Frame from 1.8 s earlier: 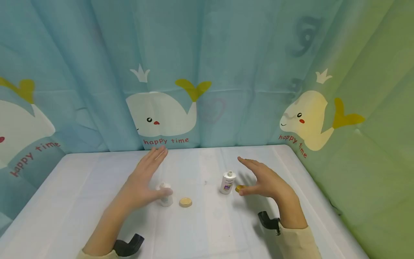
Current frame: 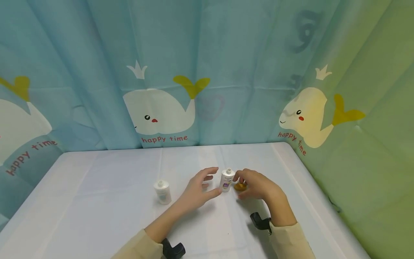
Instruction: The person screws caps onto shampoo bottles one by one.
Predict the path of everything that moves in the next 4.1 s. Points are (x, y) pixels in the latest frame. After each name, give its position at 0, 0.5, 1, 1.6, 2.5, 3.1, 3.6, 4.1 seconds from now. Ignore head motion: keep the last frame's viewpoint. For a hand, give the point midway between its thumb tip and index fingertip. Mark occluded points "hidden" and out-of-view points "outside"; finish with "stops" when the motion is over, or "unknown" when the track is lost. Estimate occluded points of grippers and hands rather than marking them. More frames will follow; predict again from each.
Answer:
white shampoo bottle with purple label: (226, 181) (227, 180) (227, 179) (224, 180) (203, 178) (197, 178) (200, 181) (201, 185)
golden yellow bottle cap: (240, 186) (240, 185) (240, 186) (237, 183) (224, 167) (222, 164) (218, 167) (215, 170)
left hand: (220, 180) (225, 178) (229, 180) (226, 181) (205, 175) (200, 175) (203, 180) (205, 183)
right hand: (237, 191) (239, 191) (239, 189) (237, 184) (225, 168) (223, 166) (220, 168) (216, 171)

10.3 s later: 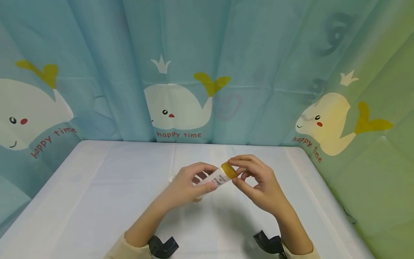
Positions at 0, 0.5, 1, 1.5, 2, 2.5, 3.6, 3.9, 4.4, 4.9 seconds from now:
white shampoo bottle with purple label: (213, 181) (215, 187) (219, 187) (218, 184) (221, 182) (233, 179) (242, 182) stops
golden yellow bottle cap: (228, 170) (231, 180) (235, 178) (232, 174) (233, 172) (238, 168) (246, 172) stops
left hand: (218, 179) (221, 186) (226, 189) (224, 185) (226, 182) (234, 175) (241, 177) (237, 173) (215, 157) (184, 157)
right hand: (231, 173) (231, 183) (231, 179) (229, 175) (230, 170) (237, 180) (246, 180) (250, 174) (241, 167) (210, 172)

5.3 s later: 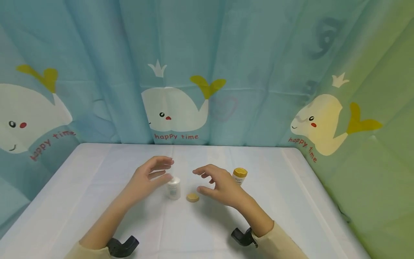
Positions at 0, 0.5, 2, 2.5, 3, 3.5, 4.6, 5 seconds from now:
white shampoo bottle with pale label: (173, 188) (173, 188) (181, 173) (190, 176) (191, 182) stops
pale yellow bottle cap: (193, 197) (193, 197) (201, 179) (209, 168) (204, 170) (202, 173) (200, 171) (200, 170)
left hand: (171, 168) (173, 184) (182, 174) (191, 176) (193, 183) stops
right hand: (196, 182) (187, 191) (199, 180) (207, 169) (205, 172) (203, 176) stops

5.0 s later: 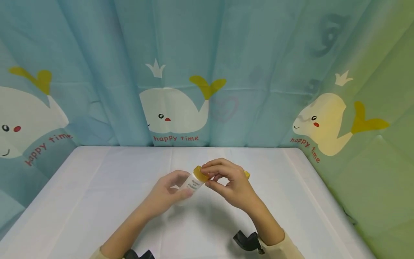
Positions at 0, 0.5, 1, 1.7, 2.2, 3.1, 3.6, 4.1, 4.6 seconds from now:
white shampoo bottle with pale label: (190, 186) (191, 189) (190, 187) (191, 188) (191, 188) (189, 199) (192, 197) stops
pale yellow bottle cap: (201, 173) (202, 178) (200, 174) (202, 178) (201, 177) (203, 187) (203, 186) stops
left hand: (192, 185) (194, 188) (192, 185) (193, 187) (193, 187) (194, 196) (195, 196) (197, 202) (196, 198)
right hand: (203, 179) (201, 181) (202, 180) (201, 180) (202, 179) (202, 190) (201, 189) (199, 191) (201, 188)

